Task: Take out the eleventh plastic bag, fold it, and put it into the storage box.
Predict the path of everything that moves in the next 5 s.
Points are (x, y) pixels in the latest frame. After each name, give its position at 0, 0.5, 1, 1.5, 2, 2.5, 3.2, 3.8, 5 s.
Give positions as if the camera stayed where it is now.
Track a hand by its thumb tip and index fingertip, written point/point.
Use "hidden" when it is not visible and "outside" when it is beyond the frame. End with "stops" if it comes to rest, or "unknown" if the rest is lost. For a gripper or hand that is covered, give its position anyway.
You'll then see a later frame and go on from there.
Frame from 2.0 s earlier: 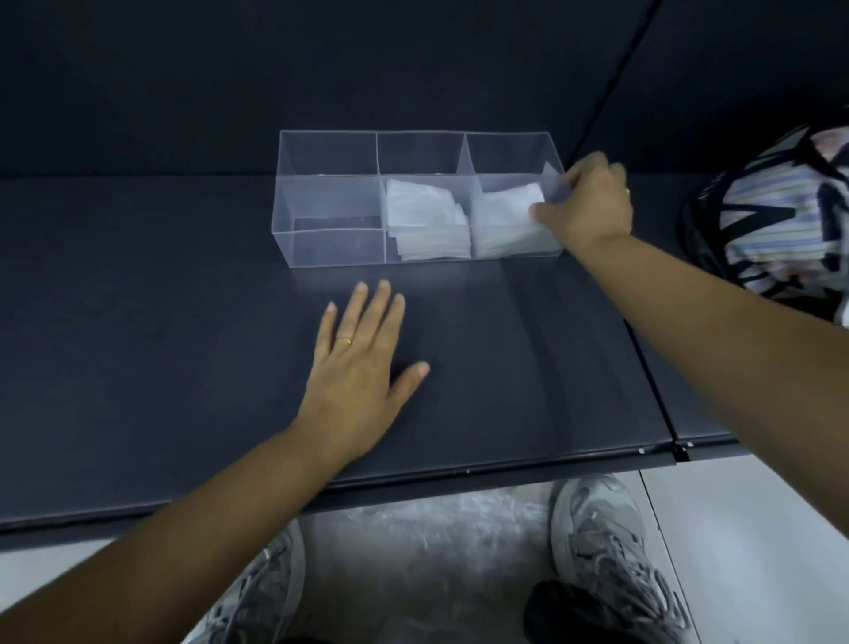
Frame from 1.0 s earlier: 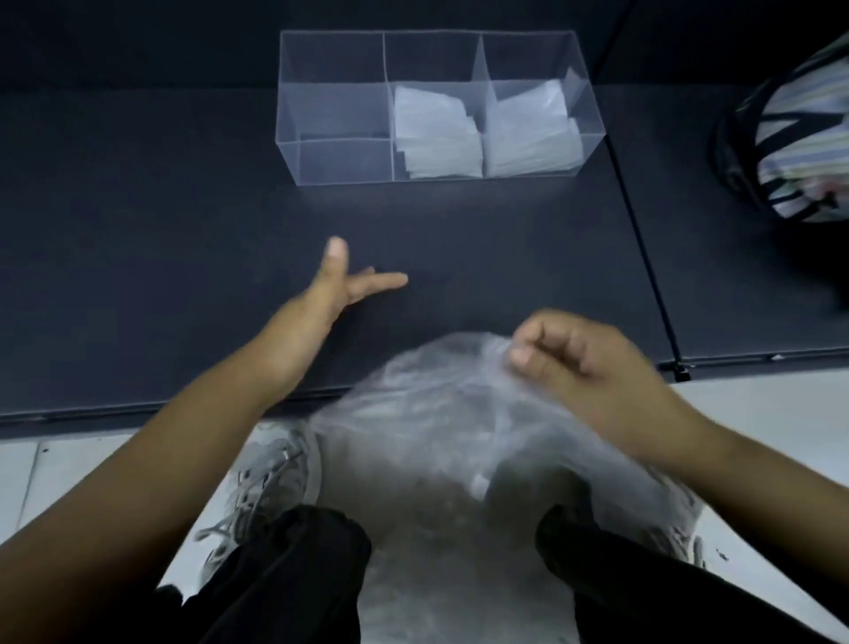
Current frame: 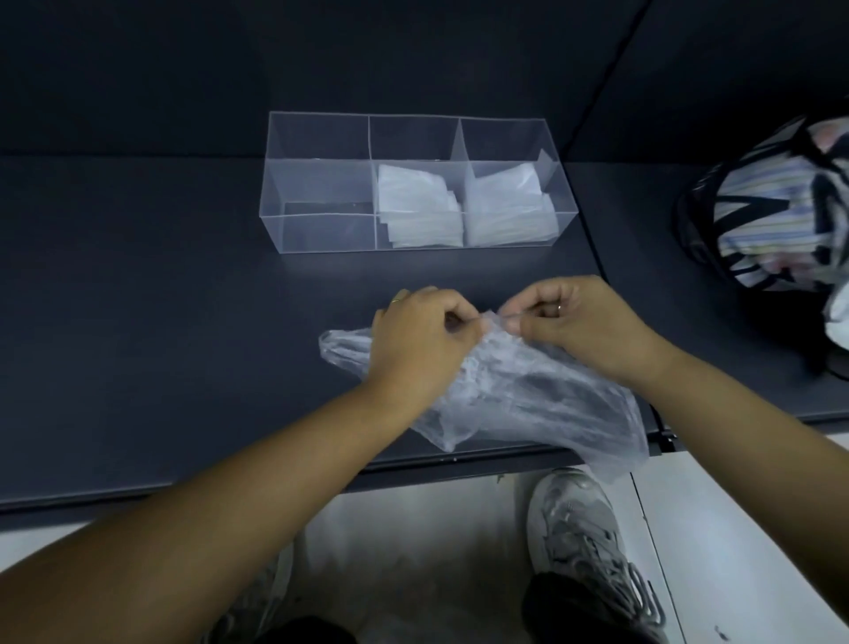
translucent plastic bag: (497, 385) (483, 329) (461, 330) (488, 314) (352, 305) (381, 326) (356, 350) (365, 341) (370, 329)
left hand: (492, 317)/(481, 322) (347, 284)/(350, 291) (353, 320)/(357, 321) (300, 320)/(310, 321) (277, 183)/(306, 203) (322, 240)/(366, 254) (280, 287)/(296, 301) (287, 271)/(289, 281) (260, 365)/(268, 371)
right hand: (502, 326)/(499, 318) (616, 253)/(583, 284) (535, 282)/(472, 323) (610, 243)/(600, 273) (547, 247)/(564, 282) (400, 273)/(404, 204) (524, 283)/(528, 275) (558, 252)/(562, 241) (548, 386)/(564, 412)

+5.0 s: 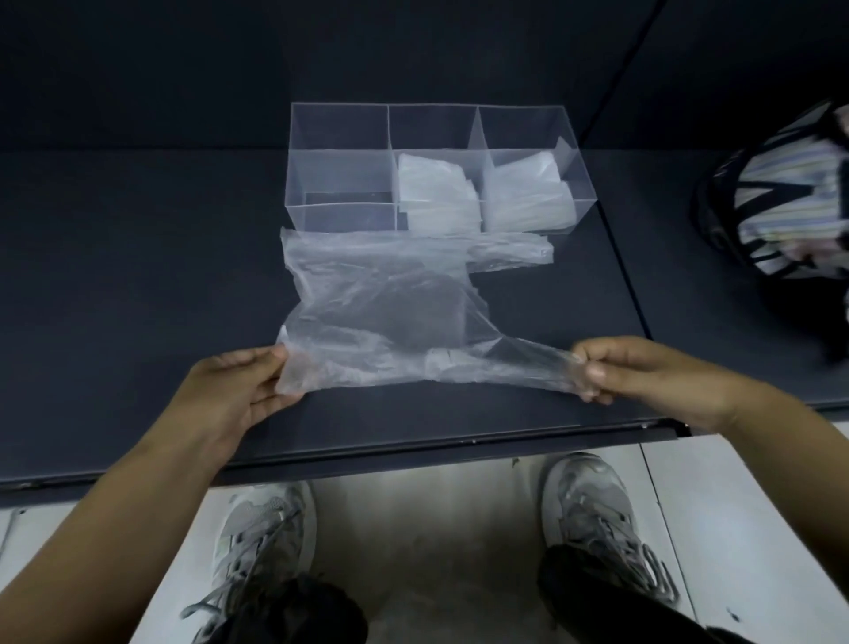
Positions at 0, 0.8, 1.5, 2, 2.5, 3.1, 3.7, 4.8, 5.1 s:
translucent plastic bag: (391, 316) (394, 321) (377, 339) (359, 347) (385, 348) (430, 356) (408, 346) (405, 347) (384, 359)
left hand: (286, 350)/(293, 356) (298, 387)/(281, 372) (237, 375)/(222, 390) (311, 373)/(283, 303) (338, 327)/(307, 265) (347, 314)/(306, 260) (380, 311)/(340, 256) (344, 470)/(364, 446) (334, 440)/(346, 439)
right hand: (567, 370)/(582, 395) (588, 360)/(586, 345) (575, 347)/(575, 322) (391, 426)/(407, 343) (507, 234)/(517, 241) (601, 252)/(601, 276) (437, 305)/(442, 260) (416, 486)/(414, 423) (461, 438)/(470, 442)

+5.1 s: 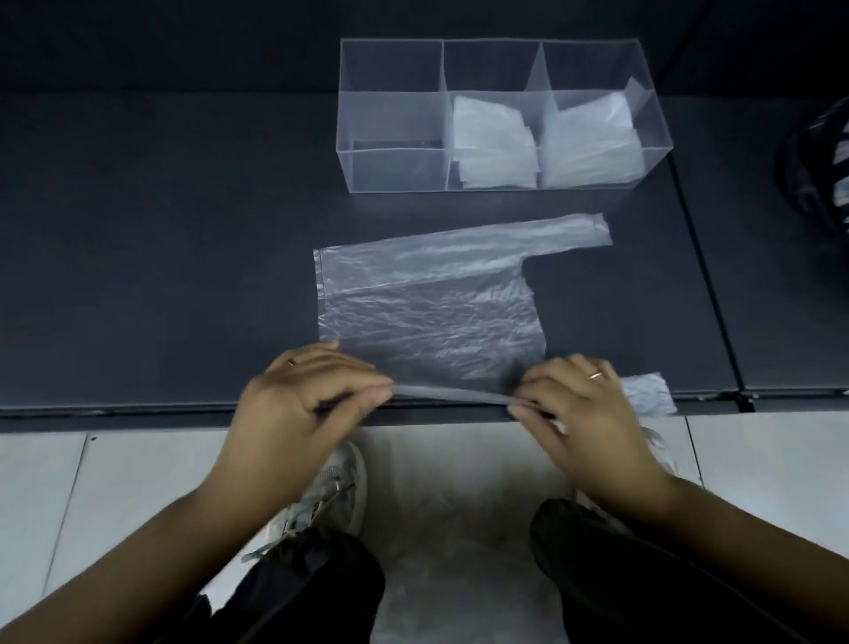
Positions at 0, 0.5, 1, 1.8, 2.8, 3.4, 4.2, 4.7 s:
translucent plastic bag: (435, 313) (433, 286) (439, 280) (447, 282) (440, 271) (444, 274) (459, 270) (464, 269)
left hand: (390, 388)/(399, 388) (330, 237)/(327, 262) (383, 284)/(383, 251) (413, 322)/(378, 249) (430, 325)/(438, 310) (306, 267)/(316, 278) (438, 330)/(407, 265) (439, 330)/(408, 267)
right hand: (510, 397)/(517, 403) (615, 257)/(617, 278) (581, 242)/(594, 263) (507, 273)/(518, 220) (446, 361)/(441, 290) (500, 249)/(508, 266) (474, 305)/(486, 235) (586, 247)/(589, 241)

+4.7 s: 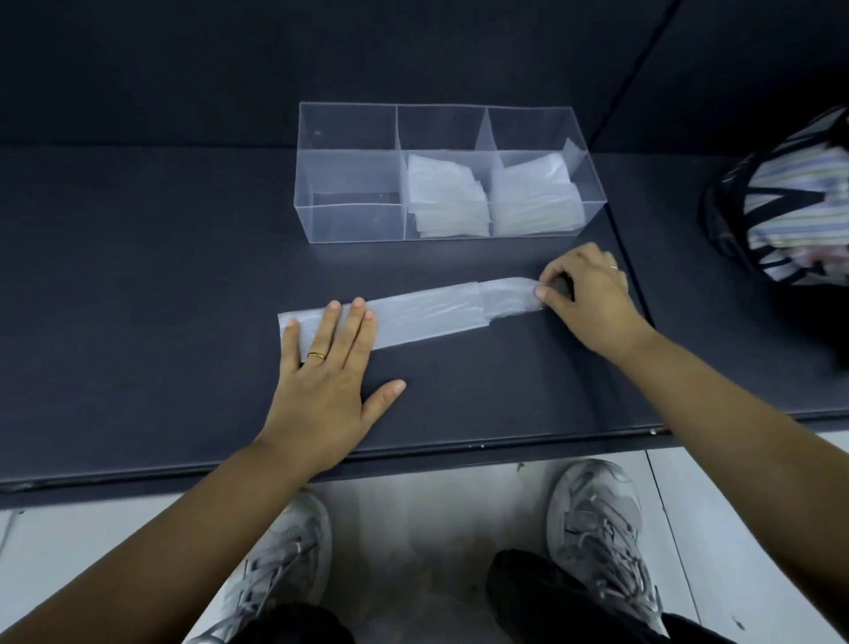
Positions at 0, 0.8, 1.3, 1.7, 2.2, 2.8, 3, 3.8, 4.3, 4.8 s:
translucent plastic bag: (424, 313) (429, 365) (405, 356) (404, 349) (400, 335) (405, 340) (401, 339) (392, 341) (434, 281) (448, 194)
left hand: (399, 377)/(368, 314) (520, 412)/(525, 356) (373, 319)/(380, 334) (457, 441)/(433, 376) (408, 350)/(400, 382) (389, 338)/(392, 311) (401, 354)/(377, 293) (423, 367)/(344, 291) (420, 277)/(418, 246) (390, 269)/(365, 194)
right hand: (538, 290)/(540, 284) (557, 410)/(553, 394) (449, 383)/(449, 374) (447, 377)/(450, 373) (429, 373)/(423, 357) (412, 338)/(417, 343) (409, 330)/(413, 337) (408, 347)/(397, 314) (449, 271)/(457, 283) (469, 178)/(482, 181)

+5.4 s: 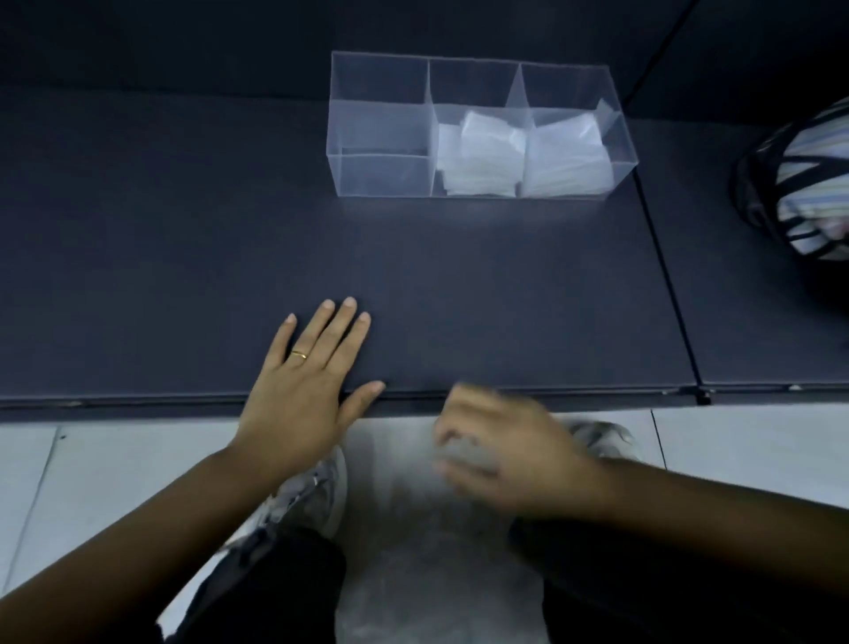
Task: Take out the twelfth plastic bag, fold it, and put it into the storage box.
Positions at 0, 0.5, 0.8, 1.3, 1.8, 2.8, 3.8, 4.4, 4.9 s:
translucent plastic bag: hidden (423, 543) (459, 358) (441, 296) (456, 268) (471, 316) (463, 338) (405, 328) (424, 322)
left hand: (380, 375)/(360, 320) (376, 369)/(359, 309) (386, 301)/(417, 298) (452, 368)/(457, 268) (423, 256)/(441, 276) (426, 246)/(408, 250) (504, 201)/(492, 223) (320, 201)/(324, 213) (316, 276)/(326, 298)
right hand: (430, 456)/(434, 435) (424, 503)/(438, 500) (494, 263)/(510, 295) (491, 350)/(502, 288) (545, 245)/(543, 234) (593, 242)/(593, 267) (493, 218)/(500, 209) (602, 251)/(600, 238) (579, 273)/(549, 299)

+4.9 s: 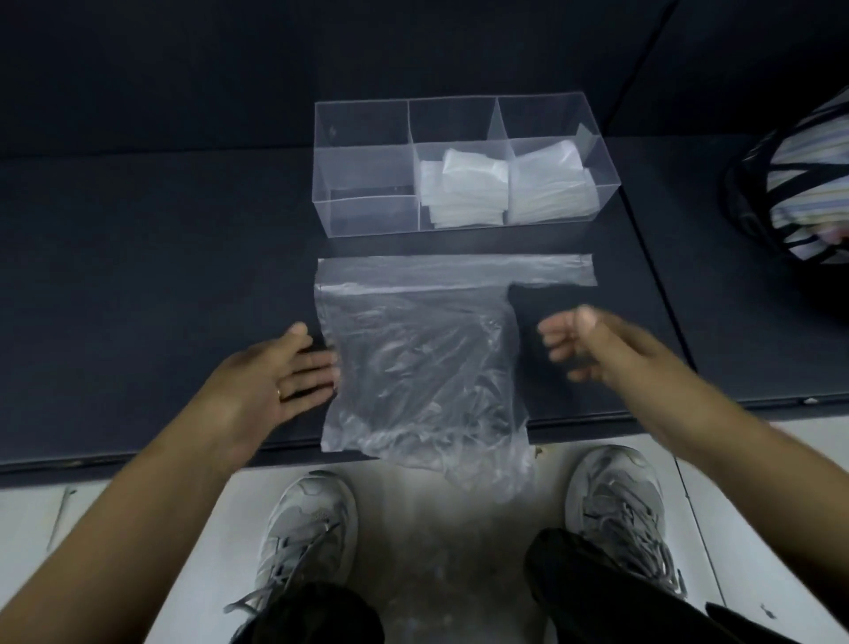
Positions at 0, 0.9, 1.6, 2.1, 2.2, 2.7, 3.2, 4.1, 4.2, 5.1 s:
translucent plastic bag: (418, 361) (475, 345) (457, 325) (449, 332) (449, 342) (452, 337) (444, 352) (431, 344) (429, 349) (409, 335)
left hand: (307, 325)/(319, 342) (400, 396)/(406, 436) (380, 403)/(381, 417) (368, 404)/(368, 422) (373, 418)/(357, 442) (398, 364)/(375, 304) (399, 320)/(382, 264) (376, 456)/(396, 437) (378, 448)/(388, 437) (321, 302)/(312, 323)
right hand: (564, 309)/(540, 332) (622, 344)/(586, 320) (664, 364)/(682, 371) (645, 380)/(655, 366) (652, 384)/(667, 365) (402, 377)/(411, 317) (397, 320)/(408, 260) (435, 463)/(426, 412) (452, 437)/(445, 421) (566, 287)/(572, 308)

